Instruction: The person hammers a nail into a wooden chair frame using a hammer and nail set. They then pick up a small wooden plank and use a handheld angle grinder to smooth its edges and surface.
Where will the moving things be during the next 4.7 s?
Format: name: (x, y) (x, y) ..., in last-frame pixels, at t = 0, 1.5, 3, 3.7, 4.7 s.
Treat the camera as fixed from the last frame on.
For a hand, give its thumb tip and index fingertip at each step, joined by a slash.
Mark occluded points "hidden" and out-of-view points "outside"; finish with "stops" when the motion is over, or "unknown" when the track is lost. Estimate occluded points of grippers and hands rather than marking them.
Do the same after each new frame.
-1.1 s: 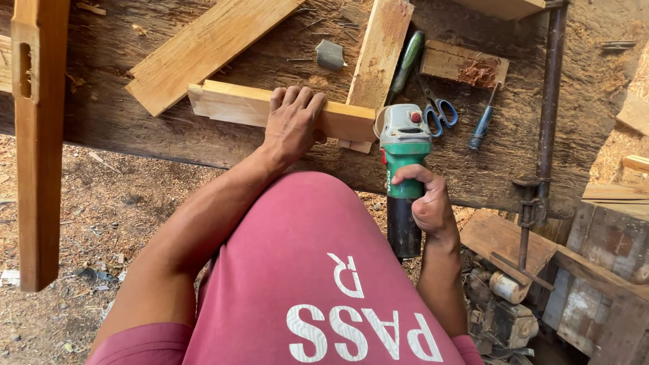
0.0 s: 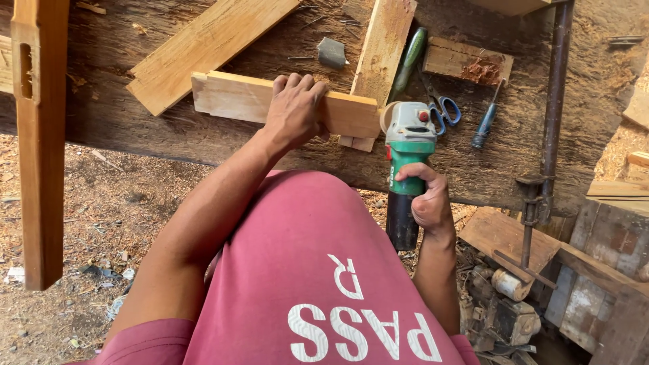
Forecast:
small wooden plank with tenon ends: (285, 103) (292, 120) stops
left hand: (319, 134)/(323, 97) (319, 126)/(342, 102) (320, 129)/(342, 103) (324, 119)/(343, 98) (323, 123)/(342, 102)
right hand: (411, 209)/(396, 181) (418, 203)/(403, 178) (403, 202)/(393, 178) (415, 206)/(398, 179) (425, 200)/(406, 178)

